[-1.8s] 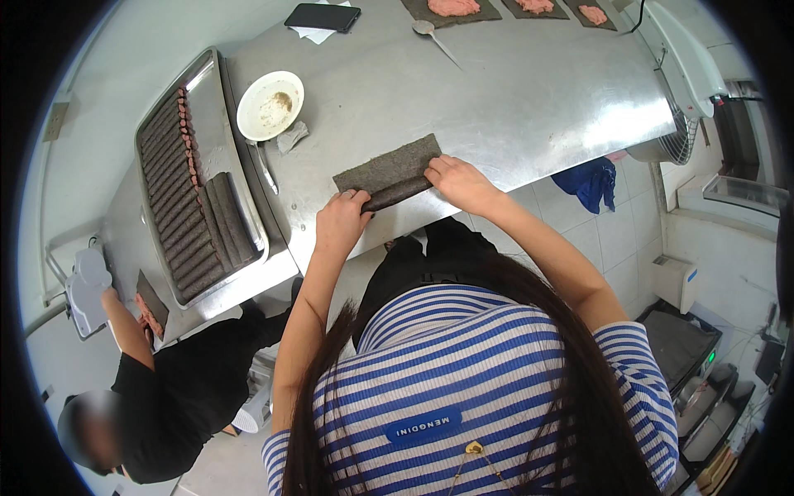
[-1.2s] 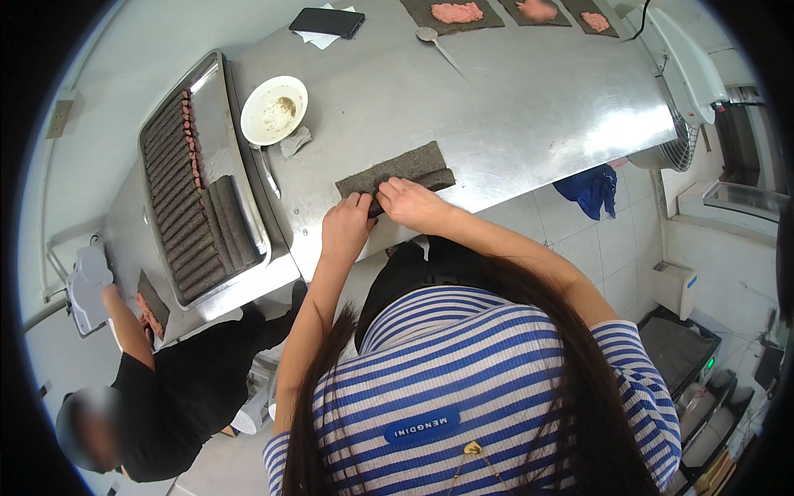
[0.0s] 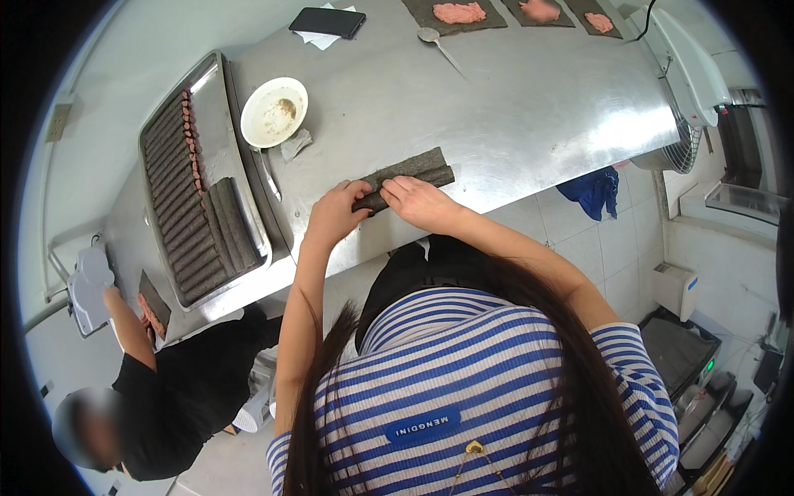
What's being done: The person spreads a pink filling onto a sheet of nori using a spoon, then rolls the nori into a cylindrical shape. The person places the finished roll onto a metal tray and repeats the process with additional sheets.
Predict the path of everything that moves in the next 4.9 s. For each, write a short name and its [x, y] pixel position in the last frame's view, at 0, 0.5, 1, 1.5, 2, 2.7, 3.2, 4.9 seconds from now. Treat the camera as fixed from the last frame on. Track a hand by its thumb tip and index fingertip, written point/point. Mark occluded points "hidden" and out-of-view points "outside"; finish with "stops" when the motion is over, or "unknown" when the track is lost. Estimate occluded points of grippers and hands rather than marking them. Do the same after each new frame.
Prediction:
filled nori roll: [397, 188] [398, 190] [396, 191] [400, 193] [399, 190] [399, 188] [400, 189] [340, 183]
left hand: [367, 213]/[365, 192] [371, 215]/[369, 199] [371, 214]/[367, 197] [369, 220]/[363, 205] [367, 221]/[361, 202] [371, 210]/[367, 195] [364, 215]/[358, 197] [363, 216]/[347, 189]
right hand: [399, 206]/[391, 193] [419, 195]/[415, 185] [414, 191]/[406, 184] [403, 201]/[398, 196] [407, 206]/[395, 195] [438, 184]/[434, 176] [400, 198]/[390, 189] [356, 186]/[342, 171]

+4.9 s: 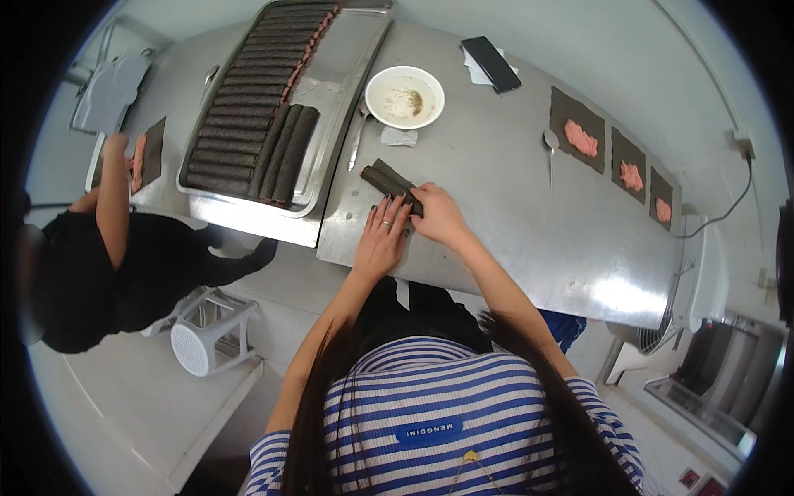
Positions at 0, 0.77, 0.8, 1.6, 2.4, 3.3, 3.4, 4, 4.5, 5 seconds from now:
right hand: [416, 207]/[413, 186] [408, 189]/[390, 172] [411, 192]/[393, 176] [430, 202]/[412, 190] [449, 216]/[433, 205] [476, 237]/[451, 222] [473, 217]/[451, 197] [451, 203]/[430, 183] [478, 240]/[452, 222] [415, 187]/[391, 171]

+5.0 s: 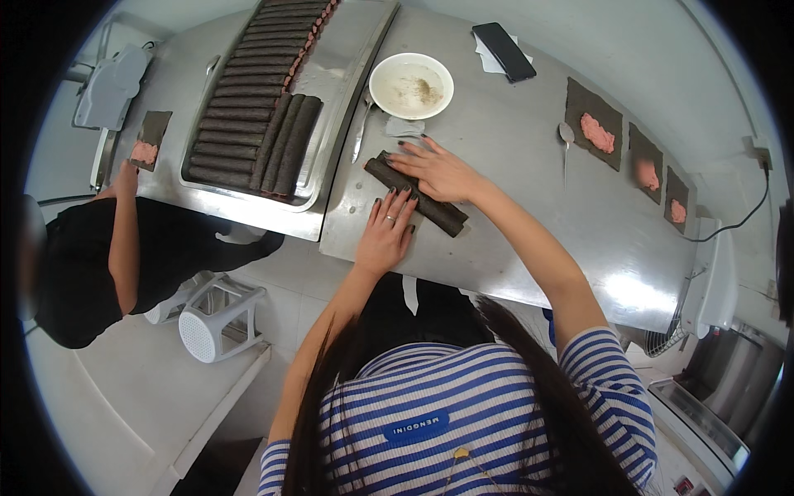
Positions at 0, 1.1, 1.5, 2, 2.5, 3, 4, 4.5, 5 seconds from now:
filled nori roll: [417, 196] [421, 205] [421, 202] [422, 203] [422, 203] [432, 211] [424, 207] [422, 207] [435, 204]
metal spoon: [566, 148] [566, 148] [566, 148] [566, 148] [566, 148] [566, 148] [502, 234] [513, 208] [369, 180]
left hand: [407, 228]/[414, 198] [388, 209]/[398, 196] [387, 204]/[400, 188] [386, 204]/[395, 190] [384, 201]/[397, 188] [406, 211]/[415, 196] [454, 228]/[463, 212] [458, 227]/[466, 213] [444, 221]/[449, 203]
right hand: [422, 180]/[397, 163] [437, 224]/[433, 203] [419, 216]/[419, 196] [449, 223]/[447, 204] [439, 219]/[440, 206] [460, 201]/[465, 185] [508, 240]/[509, 240] [522, 211]/[517, 205] [388, 164]/[393, 163]

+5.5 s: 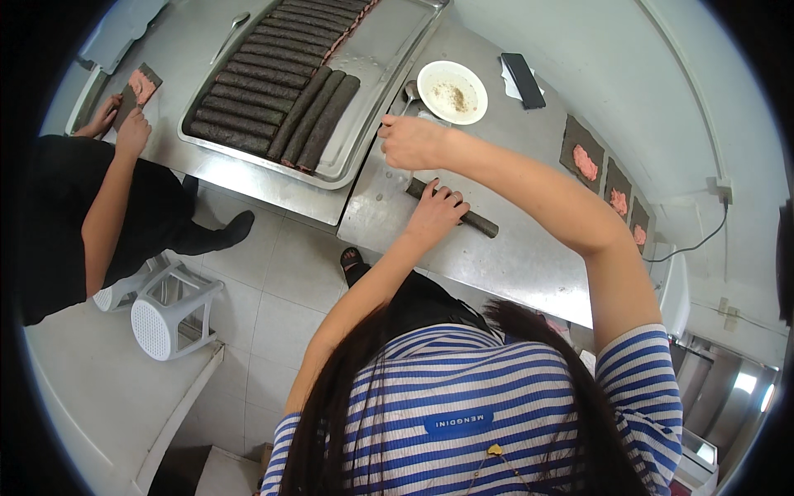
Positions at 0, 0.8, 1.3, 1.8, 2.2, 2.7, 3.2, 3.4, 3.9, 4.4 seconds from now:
filled nori roll: [453, 208] [451, 207] [447, 208] [442, 206] [436, 207] [434, 207] [432, 217] [418, 231] [413, 246] hidden
metal spoon: [398, 170] hidden hidden [563, 170] [569, 173] stops
left hand: [456, 221]/[463, 208] [455, 223]/[462, 208] [449, 223]/[460, 207] [396, 213]/[410, 182] [399, 204]/[416, 184] [400, 201]/[410, 189] [397, 221]/[403, 206] [394, 246]/[391, 230] [401, 243]/[385, 257] [416, 249]/[395, 234]
right hand: [407, 156]/[411, 154] [407, 145]/[414, 144] [420, 137]/[425, 136] [558, 177]/[559, 167] [521, 180]/[528, 167] [439, 221]/[442, 205] [441, 232]/[442, 214] [429, 241]/[423, 227] [442, 239]/[424, 231] [426, 233]/[406, 229]

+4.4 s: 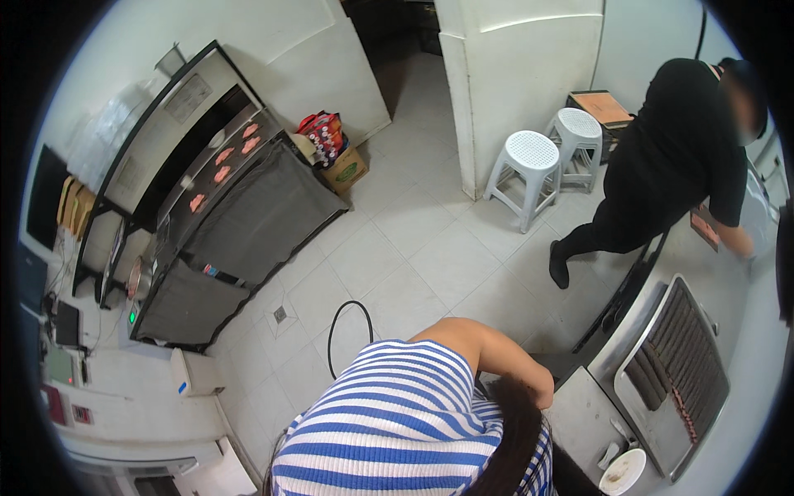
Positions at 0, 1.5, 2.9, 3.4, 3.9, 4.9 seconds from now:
filled nori roll: hidden [533, 426] [629, 402] [630, 398] [621, 393] [626, 390]
left hand: [518, 419]/[531, 406] [525, 405]/[537, 398] [636, 408]/[628, 411] [651, 407]/[637, 419] [634, 409]/[624, 415] [643, 410]/[630, 420]
right hand: [525, 431]/[538, 417] [526, 434]/[540, 428] [625, 392]/[621, 404] [620, 388]/[619, 404] [610, 383]/[609, 396] [610, 371]/[607, 386]

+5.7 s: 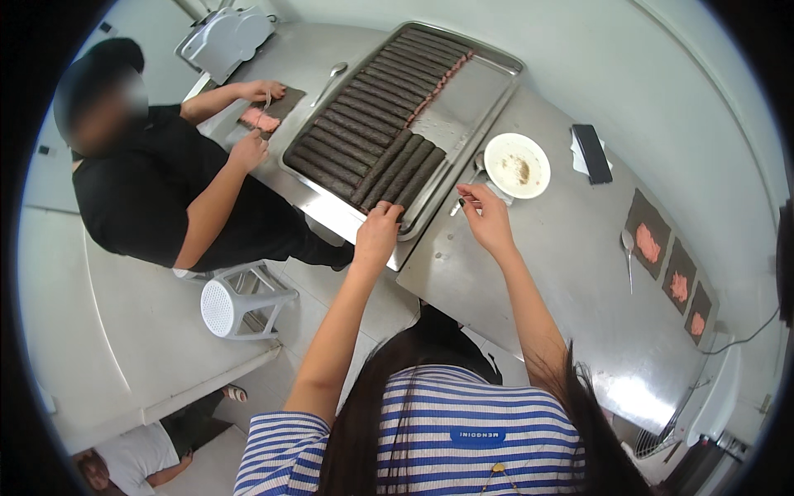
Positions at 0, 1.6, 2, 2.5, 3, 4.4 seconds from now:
metal spoon: [629, 257] [624, 261] [625, 243] [656, 275] [654, 273] [527, 260]
nori sheet with pink filling: [646, 234] [646, 234] [646, 234] [646, 234] [644, 238] [498, 270]
left hand: [397, 226]/[400, 209] [597, 302]/[596, 292] [600, 293]/[600, 286] [623, 252]/[620, 251] [627, 246]/[622, 243] [464, 245]/[466, 243]
right hand: [470, 204]/[462, 188] [617, 269]/[626, 258] [625, 262]/[628, 255] [642, 283]/[648, 279] [640, 281]/[647, 276] [540, 281]/[529, 268]

